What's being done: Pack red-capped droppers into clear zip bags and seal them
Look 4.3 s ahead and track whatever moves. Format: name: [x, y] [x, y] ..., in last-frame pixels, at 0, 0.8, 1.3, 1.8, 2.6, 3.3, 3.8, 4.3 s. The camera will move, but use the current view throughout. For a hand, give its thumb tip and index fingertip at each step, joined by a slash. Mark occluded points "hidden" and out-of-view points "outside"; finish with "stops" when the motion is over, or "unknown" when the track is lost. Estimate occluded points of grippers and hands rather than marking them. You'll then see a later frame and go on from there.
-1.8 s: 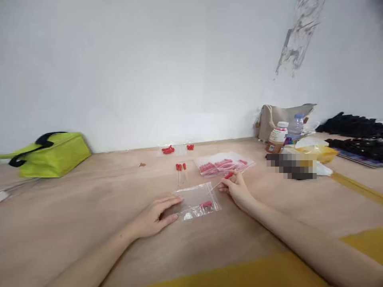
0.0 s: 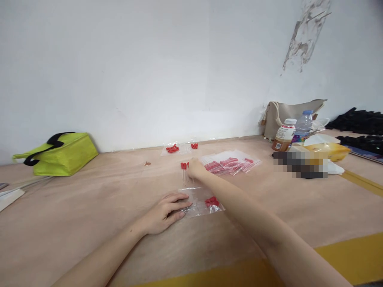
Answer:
red-capped dropper: [189, 171] [231, 178] [226, 184] [213, 192] hidden hidden hidden hidden
red-capped dropper: [186, 172] [186, 172] [186, 172] [186, 172] [186, 172] [189, 171] [200, 164] [232, 176]
red-capped dropper: [183, 172] [183, 172] [183, 172] [183, 172] [183, 172] [183, 172] [197, 169] [199, 169]
left hand: [183, 213]/[193, 204] [183, 213]/[192, 204] [183, 212]/[193, 202] [184, 212]/[191, 196] [183, 212]/[191, 198] stops
right hand: [189, 170]/[189, 166] [231, 170]/[237, 163] [229, 175]/[232, 174] [219, 193]/[216, 191] [218, 177]/[217, 177] [187, 169]/[189, 164] [196, 160]/[197, 157] [234, 166]/[236, 165]

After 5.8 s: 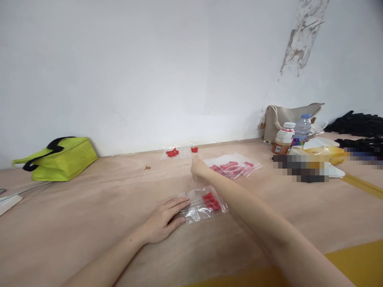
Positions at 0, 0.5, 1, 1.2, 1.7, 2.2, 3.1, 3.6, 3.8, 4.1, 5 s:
clear zip bag of droppers: [202, 203] [201, 203] [201, 202] [202, 203] [201, 203] [202, 204] [187, 182] [188, 179] stops
red-capped dropper: hidden [232, 178] [225, 185] [222, 188] [208, 195] hidden hidden hidden hidden hidden hidden
left hand: [185, 219]/[192, 203] [183, 217]/[193, 207] [183, 217]/[192, 203] [183, 217]/[192, 202] [183, 217]/[192, 202] [179, 216]/[192, 206] [180, 195]/[183, 180] [184, 188]/[188, 185] [188, 191]/[190, 185] [189, 189]/[189, 185] [178, 194]/[182, 188]

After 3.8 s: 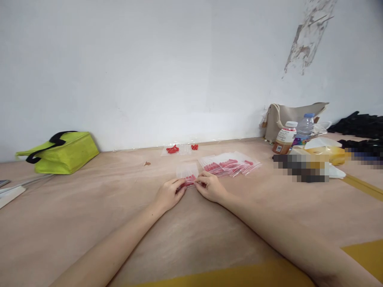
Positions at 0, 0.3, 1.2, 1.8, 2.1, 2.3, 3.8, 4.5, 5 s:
clear zip bag of droppers: [187, 175] [187, 175] [187, 176] [187, 174] [187, 174] [187, 173] [188, 178] [151, 179] [146, 180]
clear zip bag of droppers: hidden hidden hidden hidden hidden hidden hidden [225, 155] [190, 171]
left hand: [186, 187]/[188, 182] [187, 185]/[187, 182] [176, 190]/[180, 184] [175, 185]/[177, 186] [177, 187]/[177, 187] [179, 187]/[179, 188] [188, 188]/[189, 174] [154, 190]/[155, 178] [186, 184]/[188, 177]
right hand: [196, 184]/[193, 185] [198, 183]/[194, 186] [203, 185]/[197, 184] [200, 181]/[203, 184] [201, 180]/[204, 184] [190, 184]/[191, 184] [210, 175]/[212, 166] [226, 152]/[223, 154] [190, 182]/[191, 180]

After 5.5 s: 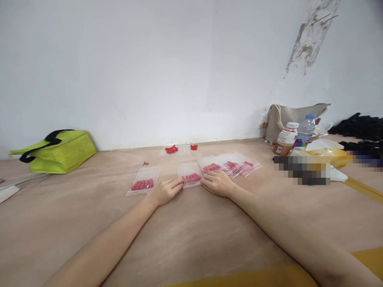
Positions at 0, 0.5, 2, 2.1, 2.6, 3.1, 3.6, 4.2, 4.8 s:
clear zip bag of droppers: [190, 175] [191, 175] [190, 175] [190, 174] [178, 180] [144, 181] stops
clear zip bag of droppers: [211, 165] [211, 165] [211, 165] [211, 165] [211, 165] [210, 166] [194, 174] stops
left hand: [181, 186]/[184, 185] [182, 185]/[183, 187] [180, 186]/[182, 186] [181, 186]/[182, 185] [177, 179]/[175, 168] [145, 182]/[142, 174] [187, 187]/[189, 178] [182, 185]/[185, 184] [184, 183]/[185, 184]
right hand: [203, 181]/[206, 183] [204, 180]/[208, 184] [204, 179]/[206, 182] [206, 177]/[206, 181] [199, 192]/[199, 184] [216, 171]/[212, 172] [195, 181]/[191, 183] [205, 180]/[207, 181] [190, 181]/[191, 183]

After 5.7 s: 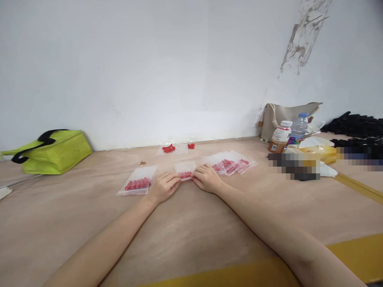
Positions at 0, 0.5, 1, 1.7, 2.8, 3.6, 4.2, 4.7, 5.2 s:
clear zip bag of droppers: [186, 171] [185, 171] [186, 172] [183, 176] [138, 177] stops
clear zip bag of droppers: hidden hidden hidden [211, 165] [193, 173] stops
left hand: [180, 181]/[183, 180] [183, 181]/[186, 181] [182, 182]/[185, 182] [175, 169]/[175, 169] [173, 176]/[175, 169] [183, 182]/[187, 183] [184, 182]/[185, 184] stops
right hand: [192, 177]/[192, 177] [189, 179]/[189, 178] [190, 178]/[192, 181] [199, 179]/[201, 182] [198, 178]/[191, 177] [205, 178]/[205, 179] [203, 178]/[204, 180] [189, 179]/[189, 183] [204, 175]/[204, 179]

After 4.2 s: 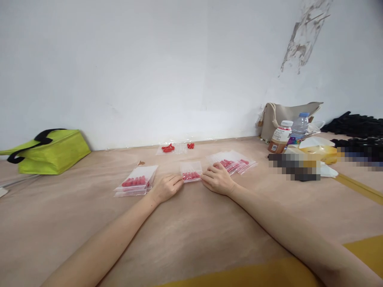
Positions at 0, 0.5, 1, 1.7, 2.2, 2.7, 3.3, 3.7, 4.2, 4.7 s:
clear zip bag of droppers: [191, 172] [189, 172] [190, 172] [181, 176] [124, 177] [122, 180] [116, 185] stops
clear zip bag of droppers: hidden hidden hidden [223, 162] [220, 162] [197, 172] [197, 171] [194, 171] [194, 171] [186, 173]
left hand: [183, 183]/[184, 185] [182, 183]/[184, 186] [182, 183]/[183, 186] [179, 175]/[176, 167] [130, 171]/[128, 170] [131, 166]/[129, 166] [188, 183]/[192, 182] [188, 181]/[189, 183] [185, 181]/[188, 183] [174, 184]/[176, 184]
right hand: [202, 178]/[203, 180] [188, 180]/[188, 183] [203, 176]/[203, 179] [206, 184]/[205, 178] [222, 170]/[218, 171] [197, 182]/[193, 177] [210, 176]/[204, 178] [197, 180]/[196, 179] [195, 178]/[197, 181] [216, 173]/[216, 174]

